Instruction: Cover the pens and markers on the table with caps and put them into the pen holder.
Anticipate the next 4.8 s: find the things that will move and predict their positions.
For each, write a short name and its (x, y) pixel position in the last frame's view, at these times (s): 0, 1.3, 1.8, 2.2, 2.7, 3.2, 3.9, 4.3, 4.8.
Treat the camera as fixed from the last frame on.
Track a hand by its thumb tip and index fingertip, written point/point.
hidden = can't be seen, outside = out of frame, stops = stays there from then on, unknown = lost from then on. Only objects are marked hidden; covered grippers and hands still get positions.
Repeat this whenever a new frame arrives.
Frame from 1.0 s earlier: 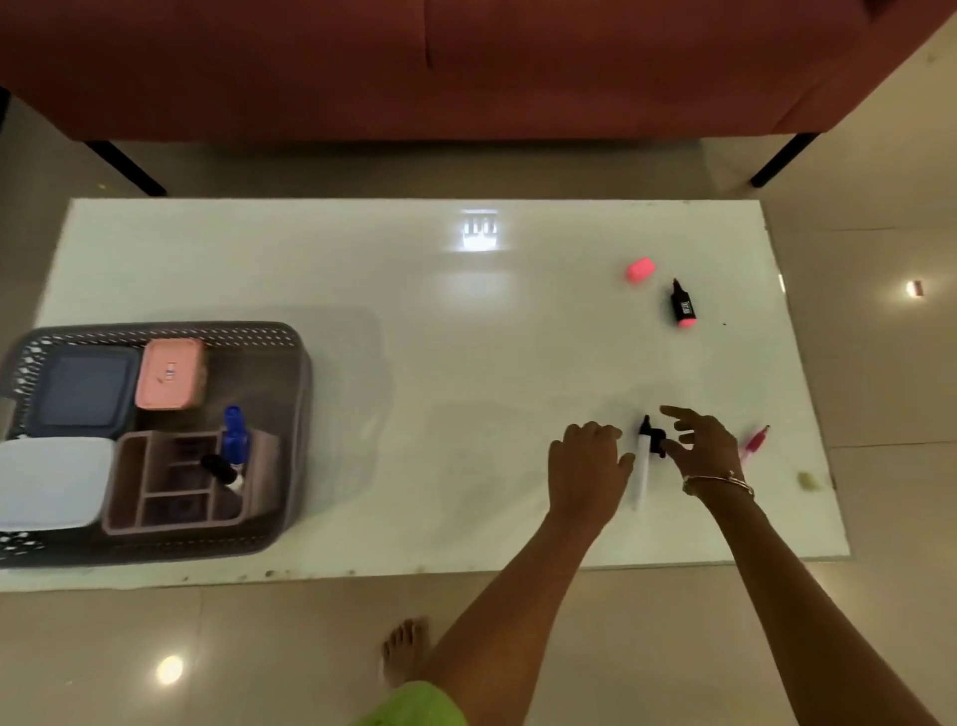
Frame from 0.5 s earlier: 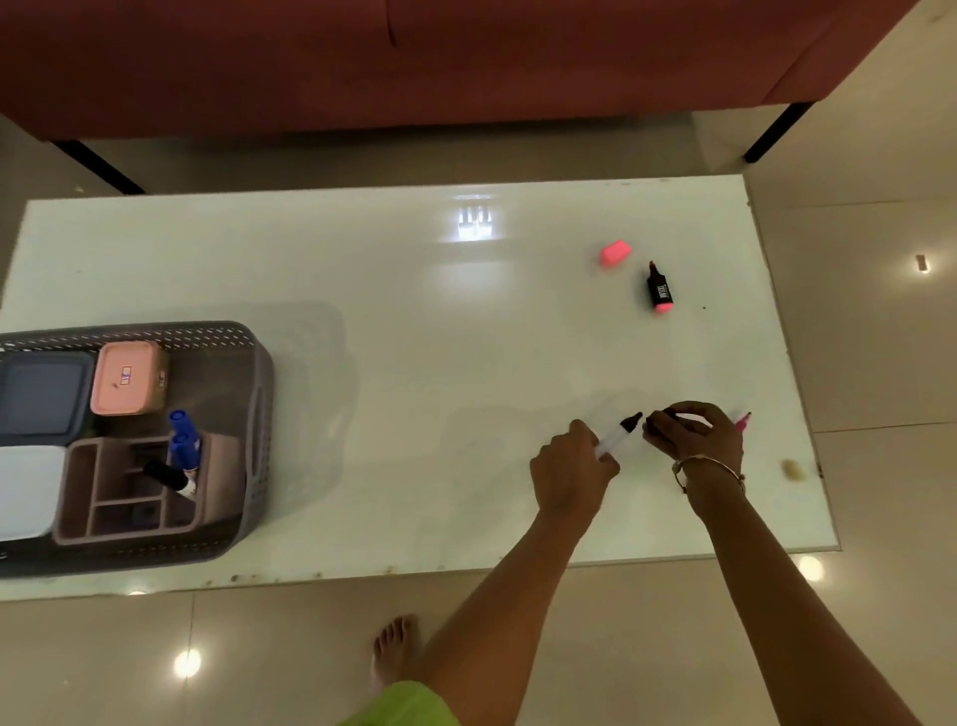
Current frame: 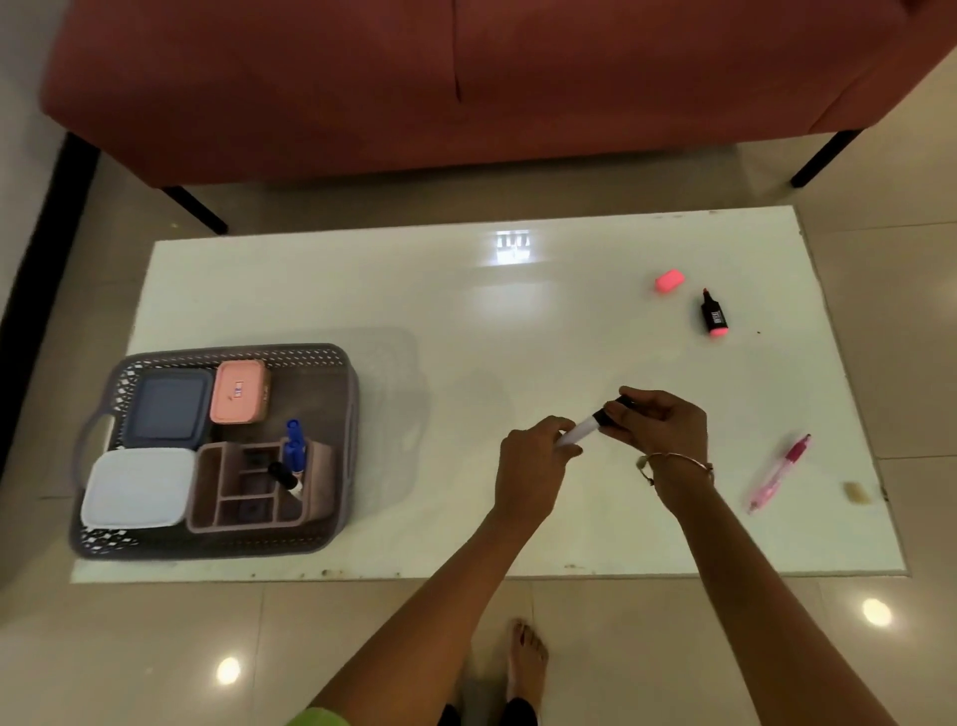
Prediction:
pink pen: (779, 473) (779, 473) (779, 472) (699, 433) (205, 435) (218, 457) stops
black highlighter with pink end: (713, 314) (713, 314) (713, 314) (713, 314) (713, 314) (713, 314) (717, 310) (718, 315) (646, 328)
pink highlighter cap: (670, 280) (670, 280) (670, 280) (670, 280) (670, 280) (670, 280) (670, 280) (679, 283) (596, 299)
left hand: (581, 444)/(570, 430) (223, 401)/(232, 365) (324, 386)/(338, 352) (298, 369)/(313, 334) (88, 462)/(97, 425) (135, 413)/(146, 376) (616, 300)/(618, 281) (683, 288)/(663, 277) (602, 289)/(601, 305)
right hand: (611, 410)/(618, 394) (274, 532)/(250, 487) (761, 443)/(809, 464) (689, 432)/(714, 408) (188, 427)/(188, 393) (216, 418)/(194, 375) (702, 311)/(736, 306) (712, 316)/(721, 317) (634, 337)/(648, 319)

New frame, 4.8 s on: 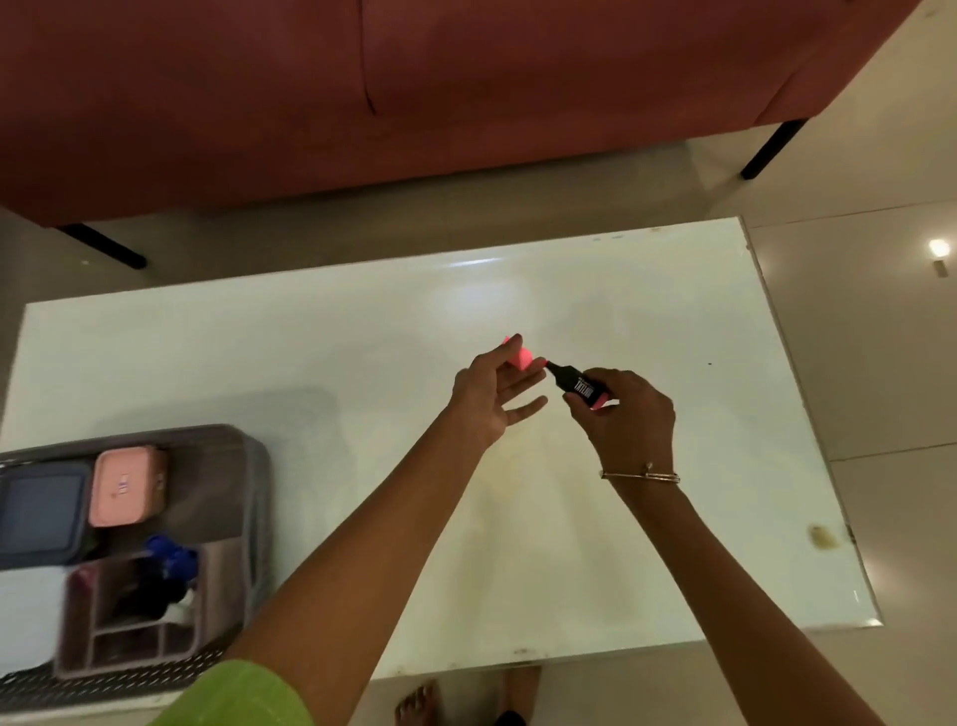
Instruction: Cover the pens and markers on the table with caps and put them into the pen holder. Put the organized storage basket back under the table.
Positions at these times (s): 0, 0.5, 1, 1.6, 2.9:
black highlighter with pink end: (580, 386) (409, 441) (206, 534) (17, 632) (92, 625)
pink highlighter cap: (522, 358) (345, 437) (152, 541) (13, 612) (93, 654)
gray perforated storage basket: (108, 566) (108, 566) (108, 566) (108, 566) (143, 552)
left hand: (528, 345)/(528, 364) (356, 462)/(355, 418) (170, 559)/(188, 529) outside outside
right hand: (568, 398)/(582, 376) (405, 455)/(409, 426) (198, 551)/(204, 511) outside/(21, 598) (241, 552)/(254, 543)

